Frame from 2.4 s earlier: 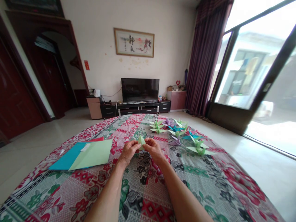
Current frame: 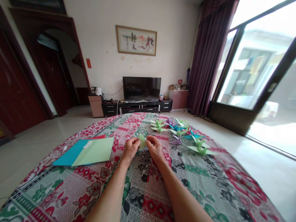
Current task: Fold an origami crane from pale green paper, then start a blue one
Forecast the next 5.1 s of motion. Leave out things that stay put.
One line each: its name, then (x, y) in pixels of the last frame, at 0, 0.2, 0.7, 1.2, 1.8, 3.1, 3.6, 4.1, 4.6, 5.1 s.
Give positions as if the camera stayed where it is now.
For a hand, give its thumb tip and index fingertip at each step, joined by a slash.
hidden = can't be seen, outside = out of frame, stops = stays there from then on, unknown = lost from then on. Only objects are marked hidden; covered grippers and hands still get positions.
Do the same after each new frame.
right hand: (146, 141)/(147, 138) (145, 142)/(144, 140) (145, 142)/(145, 141) (145, 143)/(145, 139) (145, 141)/(145, 141) (145, 138)/(144, 139) (147, 138)/(145, 139) (145, 142)/(144, 139) (147, 141)/(145, 144) (147, 142)/(145, 143)

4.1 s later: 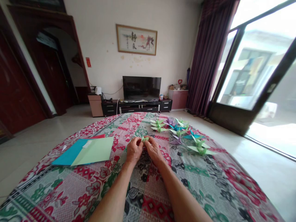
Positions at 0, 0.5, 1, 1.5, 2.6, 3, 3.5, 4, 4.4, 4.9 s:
left hand: (143, 141)/(143, 142) (141, 140)/(141, 140) (141, 142)/(141, 136) (142, 139)/(141, 138) (139, 138)/(138, 138) (139, 137)/(139, 138) (139, 137)/(139, 138) stops
right hand: (145, 141)/(144, 138) (147, 141)/(145, 144) (147, 141)/(145, 143) (147, 140)/(145, 141) (148, 138)/(149, 140) stops

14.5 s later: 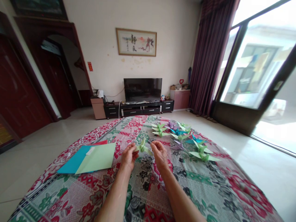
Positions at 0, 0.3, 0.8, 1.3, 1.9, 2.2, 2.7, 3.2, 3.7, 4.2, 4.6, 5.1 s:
left hand: (136, 147)/(134, 144) (137, 146)/(135, 144) (137, 147)/(135, 144) (136, 145)/(134, 142) (144, 146)/(145, 146) stops
right hand: (151, 144)/(151, 143) (147, 145)/(146, 143) (148, 145)/(146, 144) (148, 145)/(147, 145) stops

